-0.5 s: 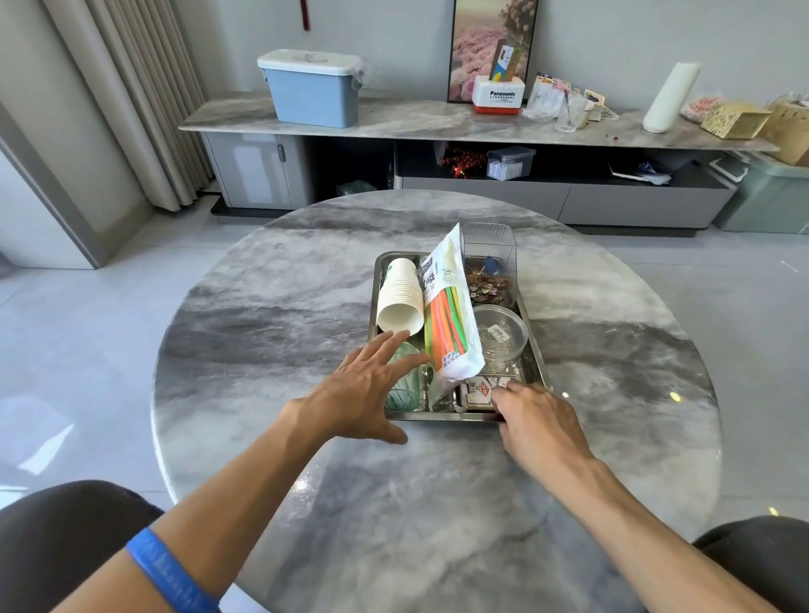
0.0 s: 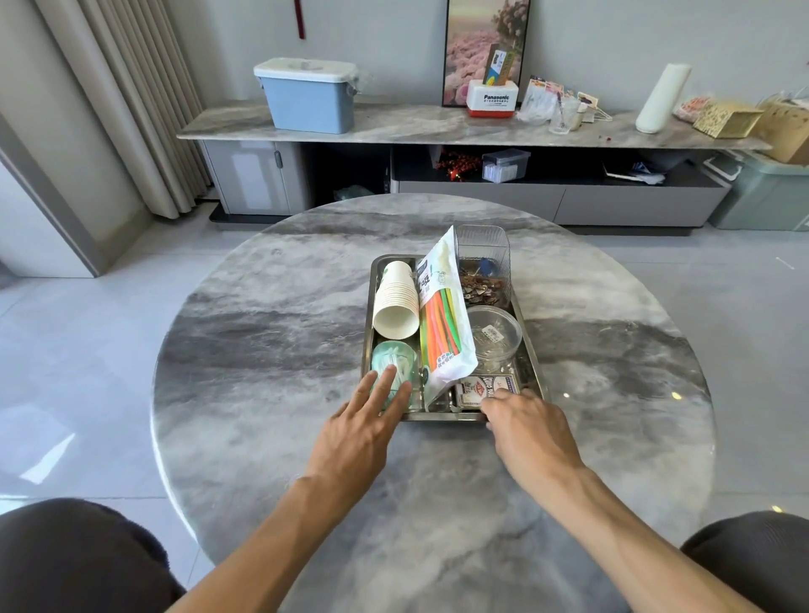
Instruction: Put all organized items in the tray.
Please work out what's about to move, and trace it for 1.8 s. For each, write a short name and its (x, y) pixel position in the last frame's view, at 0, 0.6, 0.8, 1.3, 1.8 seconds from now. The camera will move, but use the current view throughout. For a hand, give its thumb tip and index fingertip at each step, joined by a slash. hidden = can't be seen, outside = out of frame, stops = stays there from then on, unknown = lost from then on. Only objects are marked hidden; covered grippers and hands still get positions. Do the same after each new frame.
metal tray loaded with cups, straws and small containers: (450, 337) (434, 278) (429, 254) (429, 227) (425, 215)
left hand: (383, 420)/(407, 373) (376, 337)/(399, 299) (378, 303)/(396, 271) (388, 270)/(400, 244) (373, 266)/(366, 217)
right hand: (497, 412)/(483, 408) (474, 331)/(466, 334) (465, 301)/(459, 303) (464, 265)/(458, 269) (498, 286)/(495, 271)

